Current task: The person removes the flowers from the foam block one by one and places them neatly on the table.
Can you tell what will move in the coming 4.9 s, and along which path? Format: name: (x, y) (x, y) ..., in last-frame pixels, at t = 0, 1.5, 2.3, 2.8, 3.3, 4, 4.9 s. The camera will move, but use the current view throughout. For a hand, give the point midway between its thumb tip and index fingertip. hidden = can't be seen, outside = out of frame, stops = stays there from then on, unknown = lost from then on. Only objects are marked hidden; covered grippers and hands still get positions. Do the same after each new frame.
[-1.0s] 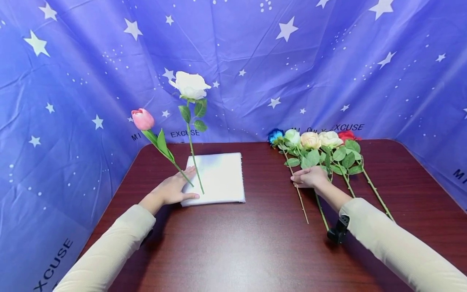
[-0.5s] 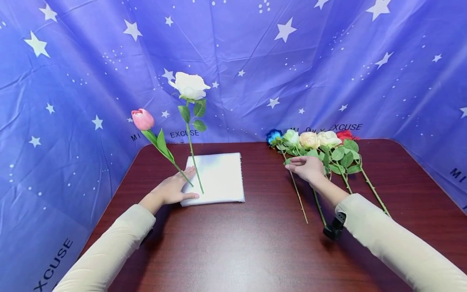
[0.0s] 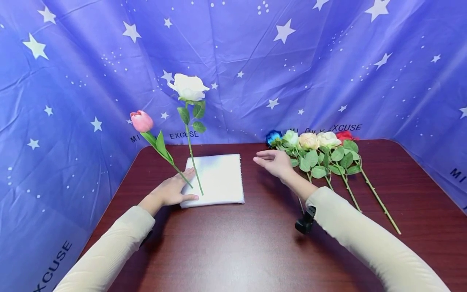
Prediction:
white rose: (188, 133) (188, 133) (196, 132) (202, 133) (204, 135) (227, 130) (261, 155)
right hand: (259, 157) (199, 166) (199, 168) (201, 170) (202, 172) (222, 161) (265, 178)

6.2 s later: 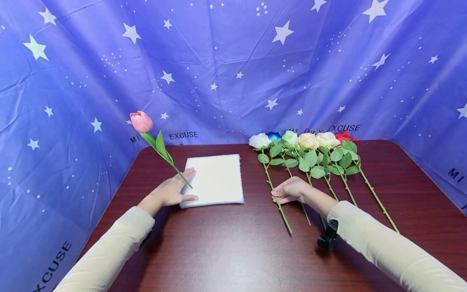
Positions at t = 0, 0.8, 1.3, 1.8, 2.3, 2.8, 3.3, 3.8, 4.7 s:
pink tulip: (159, 151) (159, 151) (159, 151) (159, 151) (159, 151) (161, 154) (197, 149) (212, 148) (215, 148)
right hand: (275, 195) (277, 187) (251, 169) (207, 165) (184, 168) (176, 172) (193, 168) (205, 165) (208, 163)

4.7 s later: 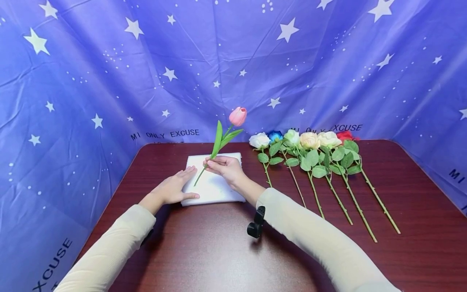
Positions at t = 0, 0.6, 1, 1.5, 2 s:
pink tulip: (217, 147) (223, 148) (230, 142) (255, 144) hidden
right hand: (210, 161) (214, 162) (222, 153) (248, 155) unknown

